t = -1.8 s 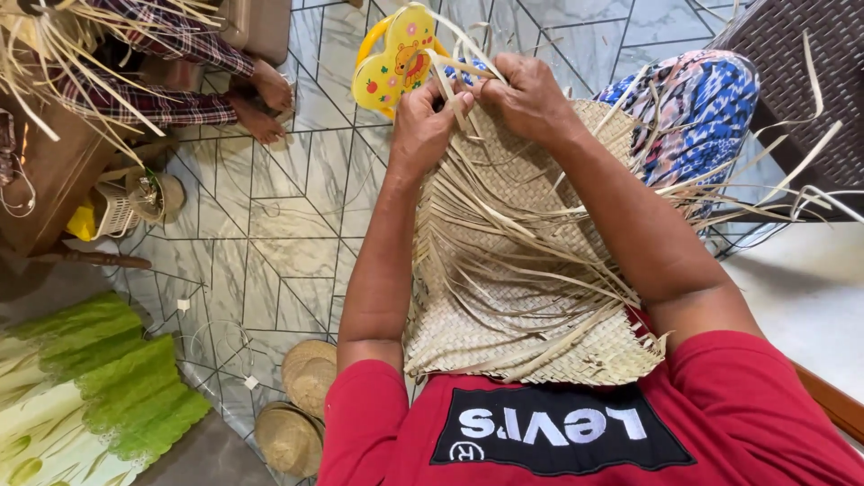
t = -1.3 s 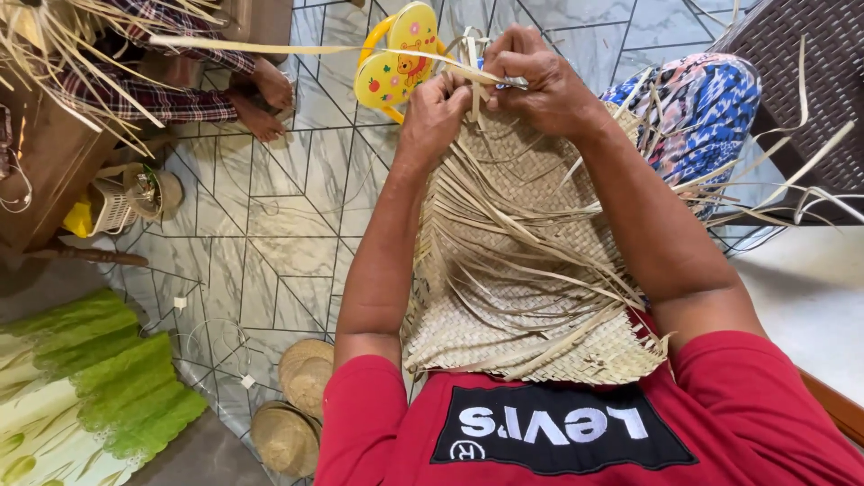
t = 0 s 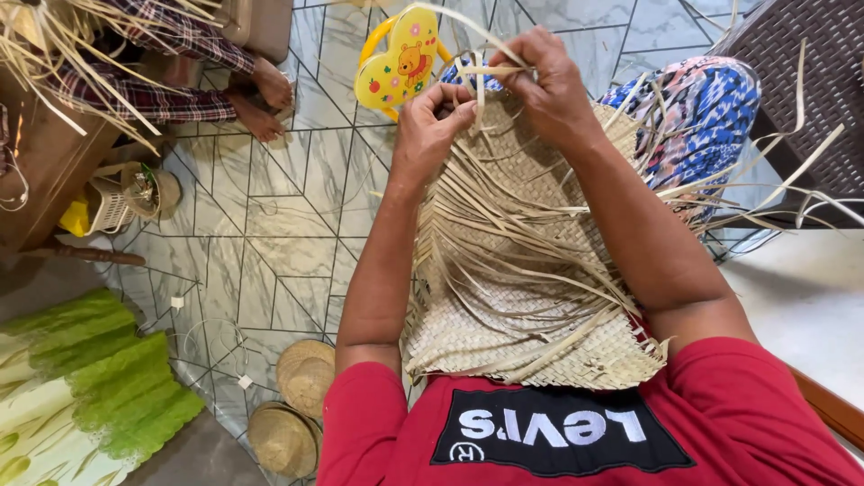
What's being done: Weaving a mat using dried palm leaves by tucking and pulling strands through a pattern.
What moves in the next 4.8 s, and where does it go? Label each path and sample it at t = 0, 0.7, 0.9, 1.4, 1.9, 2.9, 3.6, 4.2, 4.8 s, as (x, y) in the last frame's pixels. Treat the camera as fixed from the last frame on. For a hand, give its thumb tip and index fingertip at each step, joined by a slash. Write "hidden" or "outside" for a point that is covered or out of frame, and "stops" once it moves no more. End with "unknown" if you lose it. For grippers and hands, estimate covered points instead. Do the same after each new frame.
woven palm leaf mat: (524, 246) (526, 246) (527, 247) (526, 250) (527, 254) (527, 248) (531, 250) (531, 227) (540, 215)
left hand: (477, 108)/(473, 106) (458, 93)/(473, 91) (470, 89)/(473, 110) (470, 105)/(469, 105) (476, 114)/(467, 118) (471, 100)/(468, 94) (481, 96)/(475, 101) (455, 75)/(457, 73) (437, 97)/(437, 98)
right hand: (500, 65)/(498, 72) (483, 126)/(496, 114) (491, 123)/(507, 122) (489, 114)/(503, 131) (485, 92)/(487, 111) (483, 96)/(495, 113) (483, 122)/(492, 105) (638, 115)/(762, 12) (647, 391)/(571, 355)

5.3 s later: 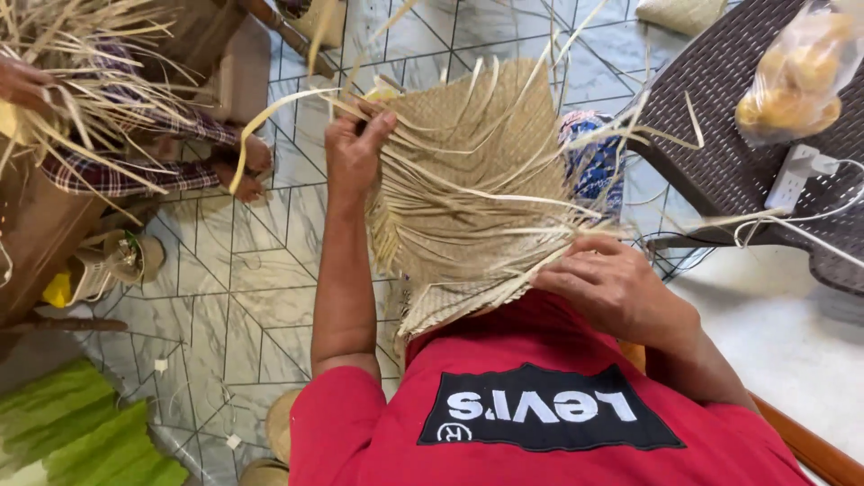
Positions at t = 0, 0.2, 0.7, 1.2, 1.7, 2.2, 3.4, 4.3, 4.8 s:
woven palm leaf mat: (473, 196) (473, 146) (432, 152) (414, 177) (471, 191) (494, 190) (528, 253) (524, 242) (517, 248)
left hand: (392, 113)/(390, 114) (355, 70)/(349, 67) (316, 55)/(313, 57) (292, 102)/(290, 105) (370, 82)/(366, 82) (397, 80)/(398, 77) (462, 214)/(456, 213) (332, 115)/(335, 113) (439, 236)/(427, 224)
right hand: (553, 288)/(532, 284) (553, 290)/(536, 285) (528, 277)/(513, 264) (504, 286)/(491, 275) (490, 304)/(472, 290) (495, 296)/(469, 278) (510, 241)/(511, 233) (469, 249)/(464, 217) (467, 257)/(458, 215)

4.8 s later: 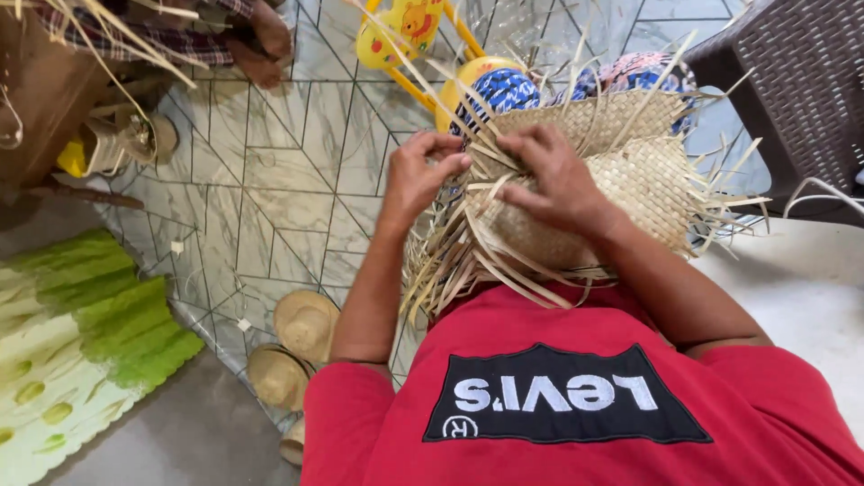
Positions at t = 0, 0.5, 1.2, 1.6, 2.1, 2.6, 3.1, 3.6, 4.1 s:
left hand: (472, 161)/(460, 145) (467, 131)/(470, 127) (471, 119)/(476, 116) (473, 134)/(475, 130) (475, 125)/(473, 126) (481, 129)/(466, 137) (462, 58)/(435, 46) (498, 111)/(493, 105) (514, 90)/(507, 93)
right hand: (500, 190)/(499, 140) (497, 147)/(502, 138) (487, 127)/(493, 131) (484, 139)/(498, 139) (502, 120)/(508, 126) (513, 108)/(512, 93) (501, 107)/(504, 111) (510, 120)/(516, 108) (516, 118)/(516, 109)

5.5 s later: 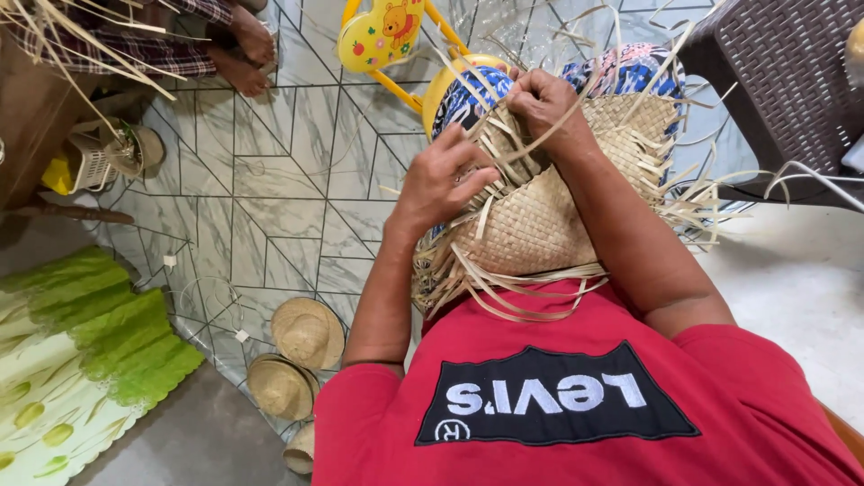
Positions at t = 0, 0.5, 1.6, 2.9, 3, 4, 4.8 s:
left hand: (493, 175)/(479, 168) (271, 223)/(228, 244) (498, 113)/(491, 109) (491, 107)/(482, 112) (490, 111)/(484, 113) (489, 107)/(486, 108) (494, 126)/(499, 112)
right hand: (513, 100)/(511, 103) (509, 106)/(518, 114) (518, 119)/(517, 104) (507, 113)/(505, 104) stops

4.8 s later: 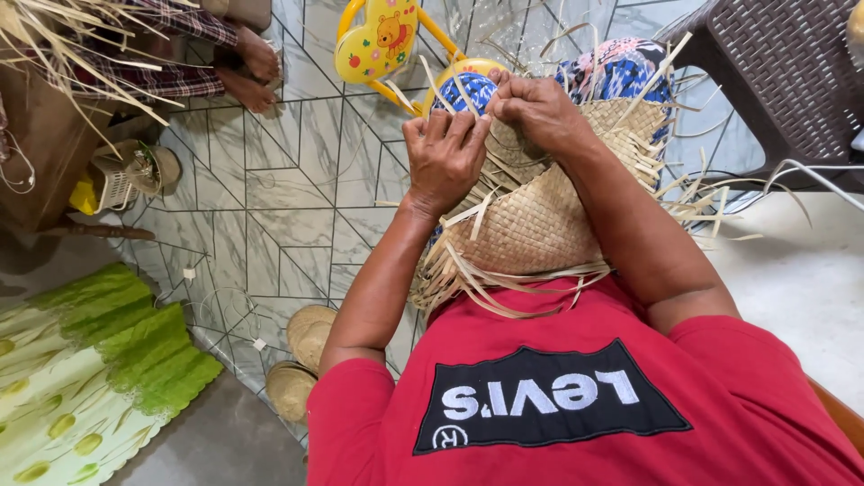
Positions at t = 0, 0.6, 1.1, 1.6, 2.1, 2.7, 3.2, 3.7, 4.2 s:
left hand: (482, 127)/(486, 114) (474, 135)/(468, 132) (452, 133)/(443, 138) (476, 138)/(472, 147) (473, 132)/(467, 142) (467, 135)/(467, 131) (487, 121)/(487, 114) (482, 117)/(484, 110) (481, 113)/(479, 108)
right hand: (494, 111)/(493, 118) (493, 108)/(497, 118) (491, 107)/(495, 118) (495, 111)/(495, 123) (498, 98)/(489, 116) (485, 113)/(489, 118) (500, 112)/(509, 107) (494, 129)/(509, 128) (491, 126)/(488, 118)

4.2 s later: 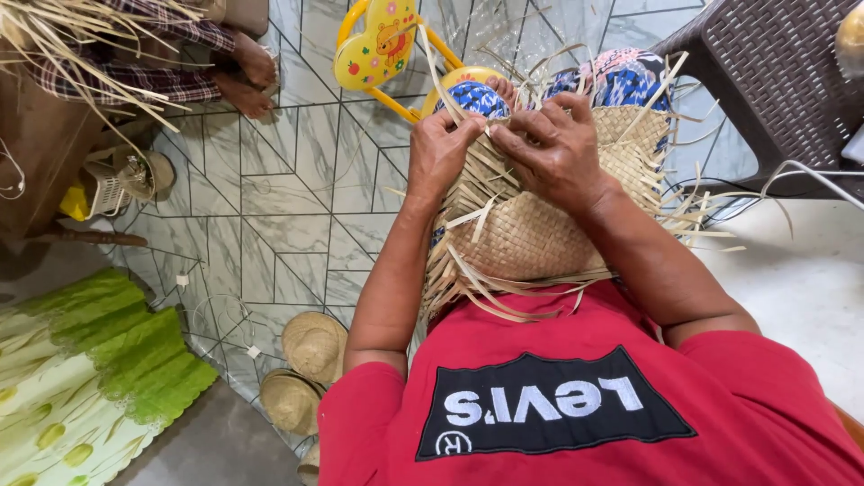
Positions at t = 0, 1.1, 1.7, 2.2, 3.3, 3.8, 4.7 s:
left hand: (482, 124)/(480, 119) (481, 127)/(479, 127) (480, 133)/(477, 128) (486, 125)/(478, 126) (463, 117)/(465, 113) (454, 145)/(445, 125) (450, 150)/(435, 124)
right hand: (494, 138)/(491, 130) (494, 143)/(495, 139) (474, 104)/(474, 98) (462, 104)/(454, 96) (553, 221)/(547, 213) (475, 131)/(483, 120) (493, 131)/(500, 118)

